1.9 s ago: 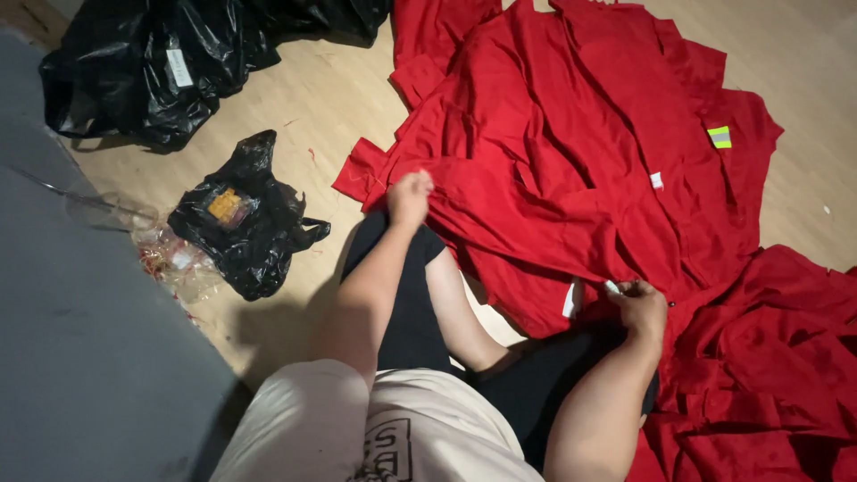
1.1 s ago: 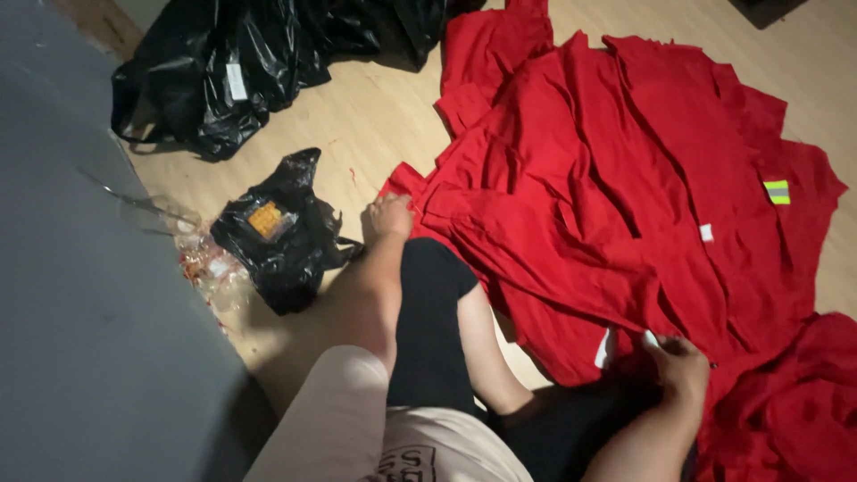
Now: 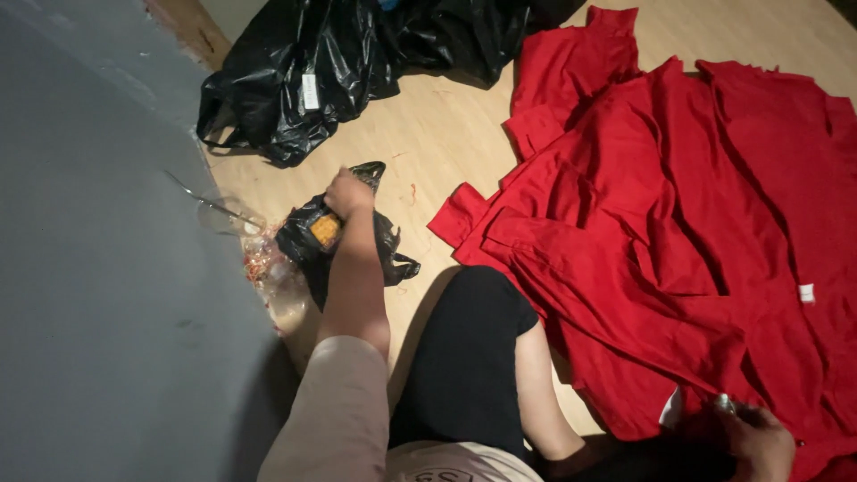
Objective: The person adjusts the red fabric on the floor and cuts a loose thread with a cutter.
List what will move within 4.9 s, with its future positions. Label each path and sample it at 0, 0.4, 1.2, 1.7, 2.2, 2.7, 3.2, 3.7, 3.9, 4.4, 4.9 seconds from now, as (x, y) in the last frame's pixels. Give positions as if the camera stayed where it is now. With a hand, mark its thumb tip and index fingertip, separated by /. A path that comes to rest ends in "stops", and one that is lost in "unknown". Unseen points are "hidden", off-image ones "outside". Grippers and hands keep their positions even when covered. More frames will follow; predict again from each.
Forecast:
red work jacket: (703, 272) (708, 272) (699, 269) (695, 272) (696, 267) (698, 270) (707, 282) (708, 288) stops
small black thread cutter: (735, 408) (735, 407) (728, 407) (723, 408) (721, 405) (728, 438) (690, 413) (648, 387) (605, 402) (594, 402) (653, 386)
left hand: (360, 185)/(345, 161) (452, 244)/(435, 204) (441, 271)/(426, 233) (402, 243)/(380, 213) (440, 267)/(413, 232) (578, 249)/(582, 229) (591, 451)/(596, 437) (606, 305)/(599, 299) (602, 320)/(584, 314) (610, 347)/(595, 329) (575, 340)/(577, 328)
right hand: (715, 399)/(730, 410) (719, 396)/(729, 406) (709, 400)/(721, 408) (706, 402)/(719, 406) (704, 395)/(715, 406) (705, 437)/(716, 432) (695, 368)/(720, 370) (643, 387)/(647, 383) (601, 414)/(603, 410) (603, 415)/(594, 416) (640, 391)/(651, 369)

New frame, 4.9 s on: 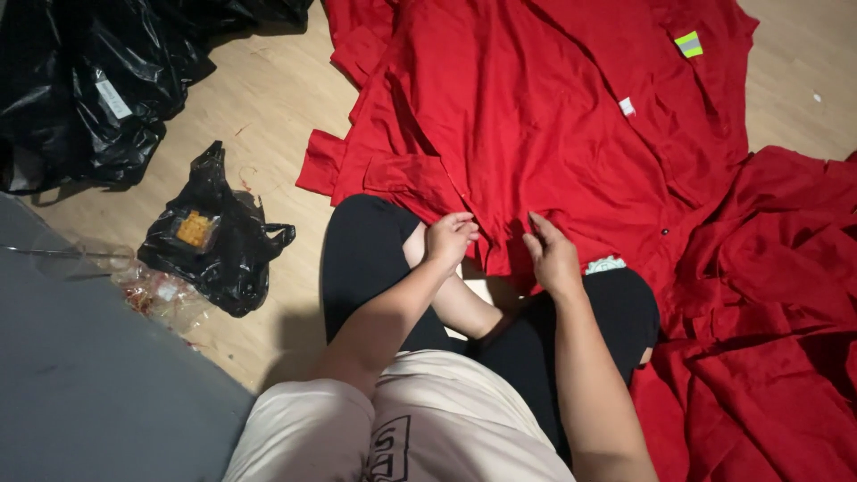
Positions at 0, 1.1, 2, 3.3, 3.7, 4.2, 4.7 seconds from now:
small black thread cutter: (534, 228) (516, 243) (506, 224) (516, 210) (512, 215) (502, 224) (497, 221)
left hand: (473, 225)/(472, 215) (490, 235)/(491, 227) (465, 206)/(469, 204) (466, 203)/(470, 202) (486, 212)/(482, 214) (475, 224)/(467, 228) (480, 228)/(474, 229)
right hand: (525, 237)/(529, 214) (512, 259)/(523, 239) (506, 237)/(514, 221) (511, 216)/(514, 206) (510, 224)/(517, 209) (503, 238)/(508, 220) (497, 235)/(500, 220)

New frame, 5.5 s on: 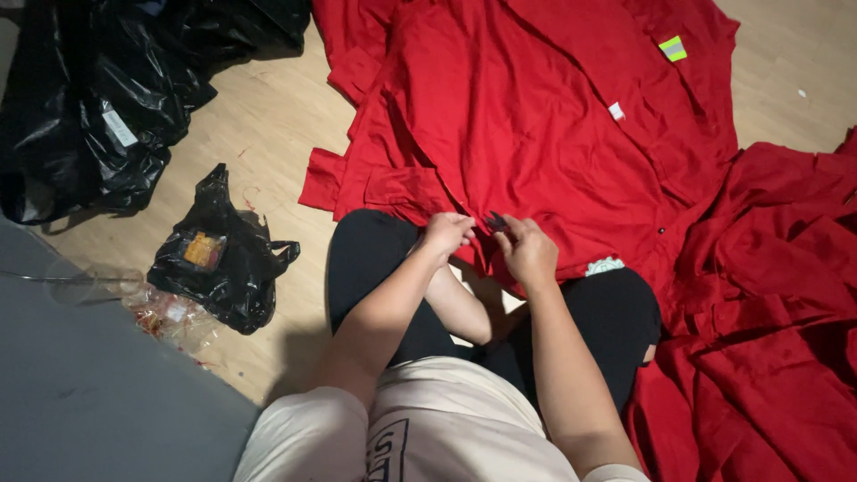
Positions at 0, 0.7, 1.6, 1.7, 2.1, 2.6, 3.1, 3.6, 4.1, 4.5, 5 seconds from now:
small black thread cutter: (498, 222) (490, 227) (482, 231) (482, 231) (486, 207) (467, 192) (470, 216) (492, 258) (637, 220) (632, 221) (661, 214)
left hand: (475, 219)/(473, 221) (476, 218)/(476, 221) (455, 193)/(453, 184) (454, 189)/(451, 190) (431, 173)/(428, 171) (439, 174)/(431, 170) (422, 171)/(414, 170) (442, 156)/(427, 156) (430, 158)/(411, 120) (453, 142)/(433, 105) (411, 114)/(411, 112)
right hand: (497, 235)/(504, 219) (492, 238)/(496, 225) (478, 244)/(494, 237) (479, 243)/(493, 237) (481, 215)/(492, 207) (462, 201)/(474, 186) (475, 227)/(485, 222) (504, 247)/(509, 253) (631, 227)/(638, 226) (625, 230)/(629, 226) (653, 218)/(652, 208)

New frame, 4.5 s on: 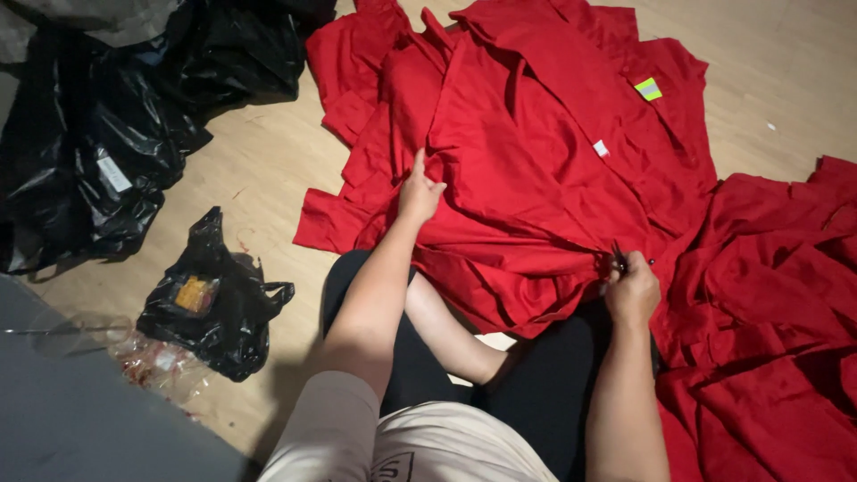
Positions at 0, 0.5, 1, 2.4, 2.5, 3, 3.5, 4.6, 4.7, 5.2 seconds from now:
small black thread cutter: (620, 258) (648, 252) (609, 265) (586, 242) stops
left hand: (443, 186)/(423, 151) (402, 159)/(401, 157) (385, 208)/(386, 205) (457, 247)/(451, 231) (454, 241)/(451, 232) (408, 189)/(403, 183) (428, 170)/(425, 171) (377, 196)/(381, 197) (372, 192)/(373, 189) (436, 206)/(430, 205)
right hand: (615, 268)/(618, 263) (640, 255)/(639, 246) (592, 268)/(596, 271) (574, 242)/(582, 243) (573, 242)/(581, 242) (582, 241)/(592, 242) (581, 241)/(590, 244) stops

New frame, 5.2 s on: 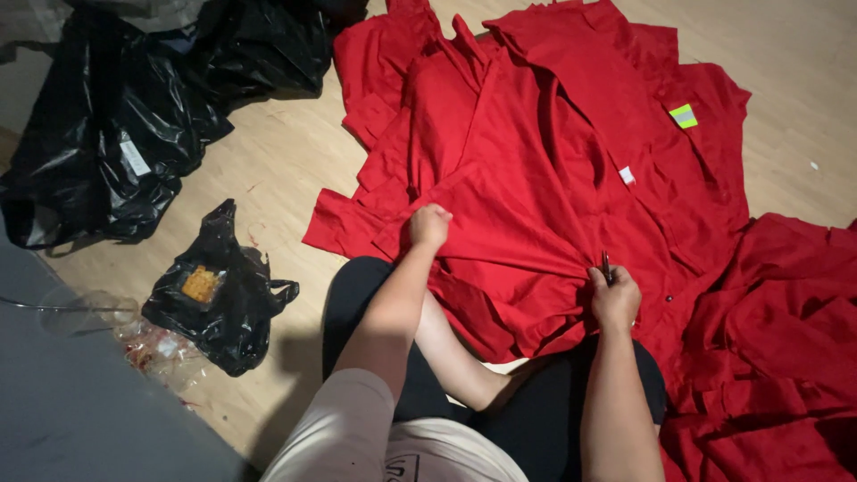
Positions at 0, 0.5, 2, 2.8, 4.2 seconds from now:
small black thread cutter: (607, 268) (604, 267) (578, 277) (483, 345) (604, 300)
left hand: (451, 216)/(446, 214) (422, 225)/(413, 223) (257, 224)/(250, 231) (420, 241)/(421, 244) (204, 216)/(162, 252)
right hand: (591, 270)/(601, 271) (590, 269)/(600, 270) (567, 278)/(574, 270) (473, 353)/(474, 346) (580, 309)/(591, 288)

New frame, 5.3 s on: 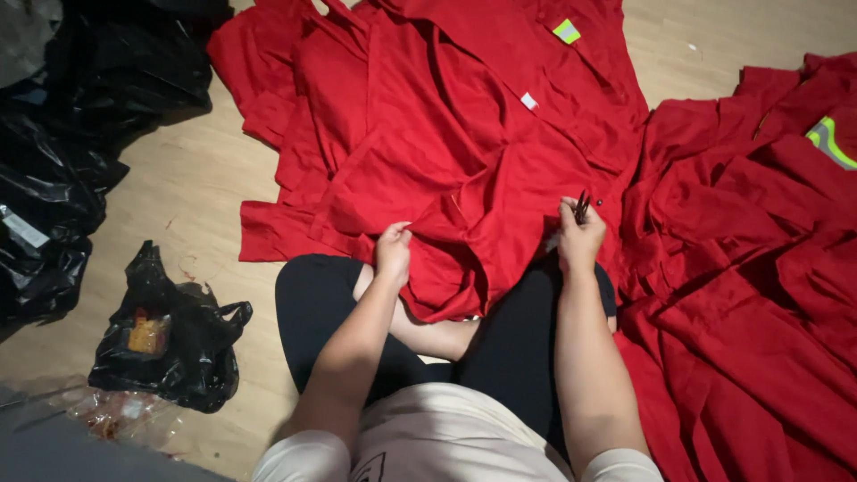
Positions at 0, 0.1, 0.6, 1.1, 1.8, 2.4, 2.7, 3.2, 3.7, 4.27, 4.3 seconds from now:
red work jacket: (466, 145) (466, 146) (466, 145) (464, 150) (467, 151) (466, 152) (467, 152) (466, 153) (442, 151) stops
small black thread cutter: (581, 209) (578, 209) (532, 219) (546, 225) (471, 300) (456, 318) (454, 317) (446, 313) (458, 267) (444, 268) (444, 269)
left hand: (410, 230)/(412, 220) (409, 234)/(411, 224) (398, 237)/(396, 228) (483, 220)/(464, 210) (402, 224)/(405, 219) (458, 222)/(451, 202) (448, 214)/(446, 213) (393, 197)/(395, 202) (289, 191)/(286, 194) (384, 208)/(389, 195) (381, 211)/(386, 198)
right hand: (561, 205)/(563, 197) (557, 207)/(560, 200) (516, 232)/(526, 217) (522, 230)/(528, 222) (472, 311)/(473, 301) (468, 326)/(470, 312) (465, 323)/(468, 313) (454, 326)/(451, 315) (464, 277)/(450, 252) (451, 269)/(449, 268) (450, 271)/(449, 270)

